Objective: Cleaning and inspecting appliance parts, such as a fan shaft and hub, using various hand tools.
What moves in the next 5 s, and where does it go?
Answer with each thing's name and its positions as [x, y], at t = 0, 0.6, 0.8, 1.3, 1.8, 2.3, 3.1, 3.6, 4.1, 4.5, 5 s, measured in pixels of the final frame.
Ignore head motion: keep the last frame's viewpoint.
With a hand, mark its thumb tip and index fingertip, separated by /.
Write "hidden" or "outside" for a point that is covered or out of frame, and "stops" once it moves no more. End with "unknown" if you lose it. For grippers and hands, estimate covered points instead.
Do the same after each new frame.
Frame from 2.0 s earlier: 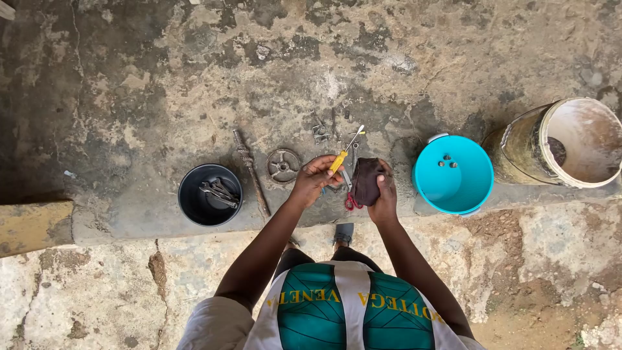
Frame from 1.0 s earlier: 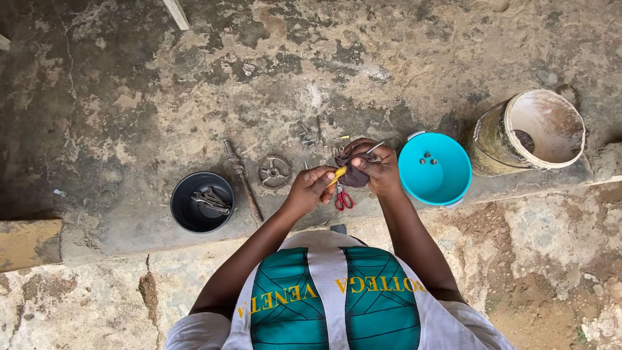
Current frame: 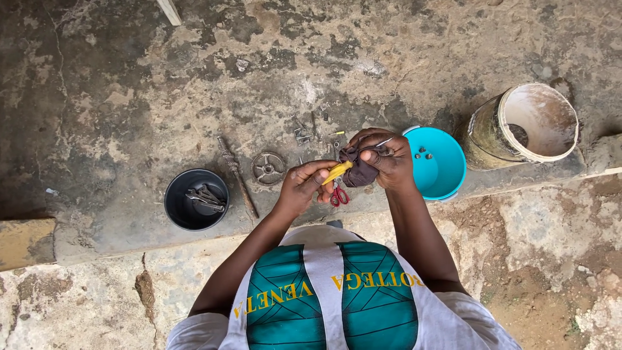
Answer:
large yellow-handled screwdriver: [353, 162] [357, 162] [356, 161] [355, 162] [354, 155] [349, 160] [335, 163] [334, 169] [337, 169] [335, 170] [328, 168]
left hand: [325, 173]/[337, 166] [339, 183]/[335, 170] [336, 182]/[331, 165] [321, 167]/[331, 169] [333, 175]/[330, 166] [317, 173]/[326, 167] [318, 182]/[311, 180] [303, 183]/[307, 180] [310, 190]/[308, 181] [308, 191]/[305, 184] [300, 188]/[298, 180]
right hand: [363, 157]/[359, 152] [373, 156]/[369, 150] [371, 155]/[369, 148] [370, 155]/[370, 148] [374, 147]/[372, 142] [370, 148]/[367, 143] [356, 151]/[352, 147] [352, 156]/[349, 151] [361, 155]/[357, 152] [359, 156]/[357, 152] [358, 151]/[356, 147]

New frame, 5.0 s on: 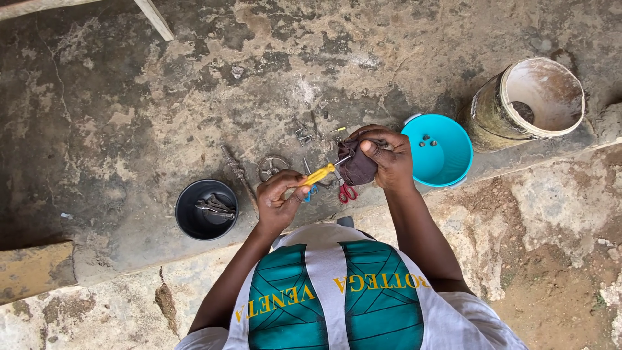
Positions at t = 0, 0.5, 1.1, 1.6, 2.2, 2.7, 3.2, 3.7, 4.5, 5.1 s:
large yellow-handled screwdriver: [333, 166] [307, 146] [304, 134] [309, 138] [313, 140] [309, 139] [297, 147] [290, 149] [308, 165] [320, 149]
dark brown cloth: [357, 163] [368, 144] [345, 159] [351, 134] [348, 147] [338, 153] [326, 167] [343, 163] [329, 166] [345, 151]
left hand: [307, 189]/[305, 182] [282, 170]/[284, 163] [282, 159]/[282, 152] [283, 161]/[282, 153] [285, 163]/[274, 141] [304, 162]/[297, 149] [295, 154]/[293, 143] [289, 154]/[288, 147] [310, 174]/[303, 168] [309, 177]/[315, 180]
right hand: [362, 146]/[360, 142] [387, 128]/[381, 120] [345, 144]/[344, 139] [347, 120]/[351, 100] [345, 127]/[348, 123] [346, 130]/[348, 128] [334, 145]/[334, 143] [338, 143]/[336, 137] [312, 157]/[309, 148] [341, 131]/[339, 122]

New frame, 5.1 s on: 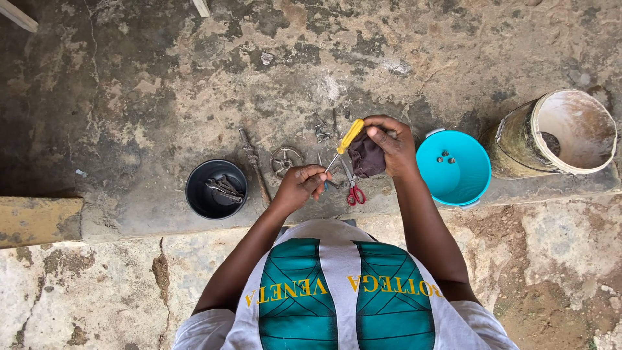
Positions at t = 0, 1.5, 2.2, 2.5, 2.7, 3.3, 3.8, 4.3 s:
large yellow-handled screwdriver: [341, 150] [340, 160] [352, 171] [340, 172] [330, 161] [338, 163] stops
dark brown cloth: [365, 156] [354, 170] [357, 177] [350, 185] [355, 167] [361, 158] [357, 169] [363, 161]
left hand: [325, 176]/[330, 179] [329, 192]/[332, 192] [332, 194]/[333, 202] [335, 185]/[333, 195] [322, 171]/[326, 179] [336, 171]/[337, 172] [335, 172]/[336, 175] [336, 175]/[335, 181]
right hand: [366, 135]/[364, 126] [347, 165]/[348, 154] [367, 171]/[354, 151] [346, 175]/[339, 162] [360, 155]/[355, 135] [362, 166]/[372, 142] [345, 171]/[348, 159] [350, 163]/[352, 152]

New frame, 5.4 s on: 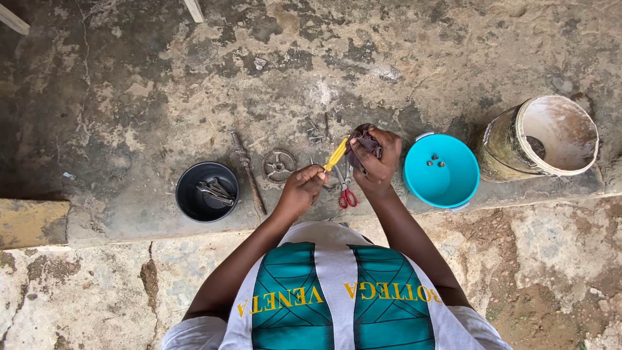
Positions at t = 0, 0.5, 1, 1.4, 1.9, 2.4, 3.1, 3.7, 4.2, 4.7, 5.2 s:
large yellow-handled screwdriver: [328, 167] [326, 170] [324, 165] [324, 164] [328, 168] [333, 169] [337, 167] [340, 169] [344, 168] [342, 164] [338, 161]
dark brown cloth: [363, 147] [349, 161] [344, 162] [366, 143] [359, 149] [370, 139] [360, 166] [366, 162] [372, 159] [360, 164] [354, 160]
left hand: [324, 175]/[325, 183] [321, 175]/[321, 186] [319, 168]/[321, 181] [314, 168]/[318, 180] [319, 171]/[319, 185] [323, 172]/[322, 187] [336, 175]/[338, 176] [337, 178]/[338, 172] [343, 177]/[342, 176] [338, 173]/[340, 168] [333, 170]/[336, 165]
right hand: [351, 153]/[351, 140] [337, 168]/[338, 157] [333, 171]/[332, 160] [356, 151]/[357, 138] [347, 159]/[348, 146] [363, 148]/[360, 133] [347, 172]/[349, 162] [356, 169]/[358, 153] [357, 165]/[363, 152] [350, 170]/[353, 156] [345, 170]/[344, 154]

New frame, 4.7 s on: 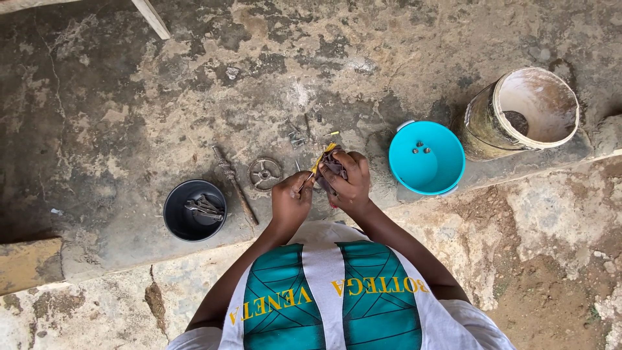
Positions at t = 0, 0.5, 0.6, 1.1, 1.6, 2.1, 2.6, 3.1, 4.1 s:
large yellow-handled screwdriver: [314, 170] [310, 167] [310, 165] [307, 165] [301, 169] [320, 176] [331, 173] [371, 172] [402, 180]
dark brown cloth: [331, 169] [326, 165] [329, 159] [327, 158] [316, 164] [344, 165] [370, 181] [363, 213] [379, 222]
left hand: [311, 180]/[313, 174] [307, 178]/[309, 172] [307, 177]/[308, 171] [303, 176]/[304, 169] [298, 177]/[299, 174] [313, 185]/[314, 184] [324, 181]/[325, 184] [360, 183]/[363, 180] [388, 194]/[388, 191]
right hand: [323, 176]/[322, 162] [318, 175]/[314, 160] [323, 168]/[318, 152] [324, 169]/[317, 151] [312, 170]/[308, 156] [346, 173]/[343, 155] [390, 161]/[385, 160] [362, 194]/[359, 189] [382, 200]/[380, 197]

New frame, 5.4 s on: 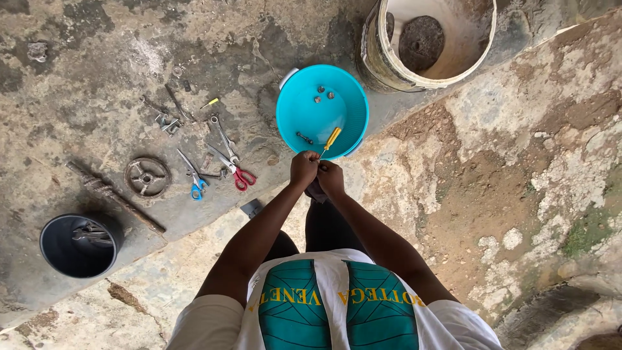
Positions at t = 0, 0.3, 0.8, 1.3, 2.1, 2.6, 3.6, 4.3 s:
large yellow-handled screwdriver: [328, 146] [331, 135] [335, 137] [341, 139] [339, 128] stops
dark brown cloth: [317, 191] [326, 176] [336, 176] [347, 176] [348, 172] [330, 180] [267, 199] [248, 138]
left hand: [318, 160]/[318, 157] [324, 145]/[324, 144] [325, 144]/[327, 145] [332, 140]/[332, 148] [338, 145]/[337, 142] [316, 164]/[319, 161] [243, 193]/[240, 189] [229, 170]/[224, 164]
right hand: [316, 166]/[316, 163] [321, 156]/[324, 145] [330, 161]/[336, 150] [342, 159]/[343, 153] [345, 156]/[341, 150] [324, 165]/[321, 163] [255, 186]/[254, 184] [240, 127]/[237, 114]

